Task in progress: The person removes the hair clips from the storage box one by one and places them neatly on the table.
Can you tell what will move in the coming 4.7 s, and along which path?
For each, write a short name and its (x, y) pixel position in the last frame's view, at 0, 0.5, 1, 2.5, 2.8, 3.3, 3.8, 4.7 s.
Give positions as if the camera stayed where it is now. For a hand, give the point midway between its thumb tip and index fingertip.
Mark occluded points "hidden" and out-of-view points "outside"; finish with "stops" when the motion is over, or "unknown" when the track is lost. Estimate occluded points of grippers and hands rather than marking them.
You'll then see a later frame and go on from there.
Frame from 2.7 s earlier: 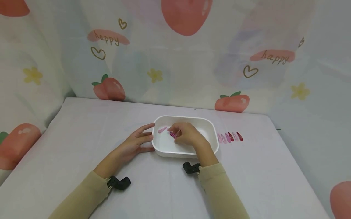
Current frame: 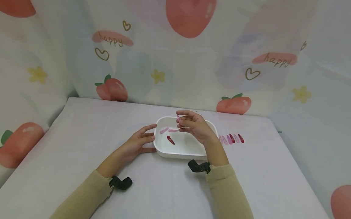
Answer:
bright pink hair clip: (179, 120) (197, 121) (211, 121) (242, 122) (250, 127) (245, 132) (243, 133) (242, 137)
right hand: (185, 117) (201, 119) (215, 118) (246, 118) (254, 123) (251, 130) (249, 129) (248, 135)

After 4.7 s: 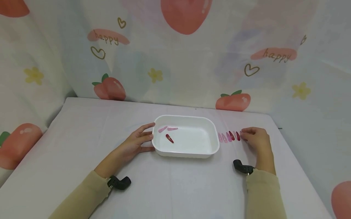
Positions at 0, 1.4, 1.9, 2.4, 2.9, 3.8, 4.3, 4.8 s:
dark red hair clip: (169, 139) (169, 139) (168, 136) (169, 136) (167, 132) (176, 122) (181, 117) (184, 116)
right hand: (247, 132) (179, 128) (171, 137) (175, 138) (174, 131) (181, 123) (185, 116) (186, 116)

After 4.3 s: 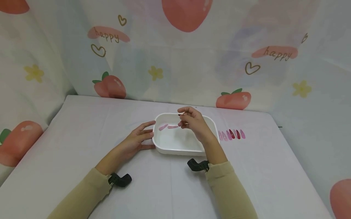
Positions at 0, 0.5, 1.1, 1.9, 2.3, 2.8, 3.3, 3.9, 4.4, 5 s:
dark red hair clip: (182, 115) (184, 114) (198, 115) (223, 115) (226, 116) (225, 117) (224, 119) (223, 121) (229, 121) (243, 122)
right hand: (186, 114) (187, 114) (201, 114) (226, 113) (228, 113) (228, 115) (228, 116) (228, 118) (234, 118) (247, 118)

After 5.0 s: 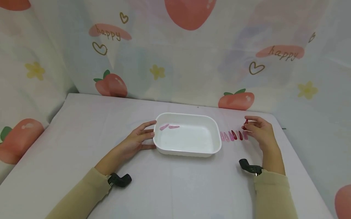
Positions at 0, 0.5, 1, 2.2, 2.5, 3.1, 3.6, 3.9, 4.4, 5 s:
dark red hair clip: (246, 123) (251, 130) (248, 134) stops
light pink hair clip: (174, 127) (174, 127) (174, 127) (174, 127) (174, 127) (174, 127) (172, 128) (173, 129) (176, 129) (191, 126)
right hand: (250, 119) (255, 127) (255, 129) (209, 114) (192, 117) (177, 125) (178, 134) (180, 133) (182, 127) (195, 123)

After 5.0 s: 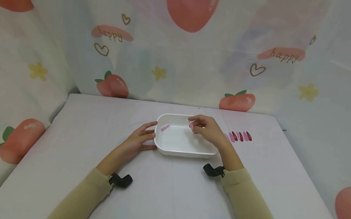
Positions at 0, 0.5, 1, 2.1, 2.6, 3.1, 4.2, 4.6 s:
light pink hair clip: (192, 127) (203, 119) (219, 117) (247, 119) (254, 124) (254, 132) (253, 135) hidden
right hand: (196, 124) (208, 118) (224, 113) (255, 113) (260, 118) (260, 127) (260, 132) (249, 122)

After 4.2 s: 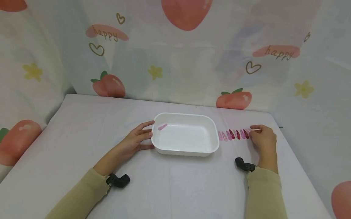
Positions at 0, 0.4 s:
right hand: (257, 130) (246, 120)

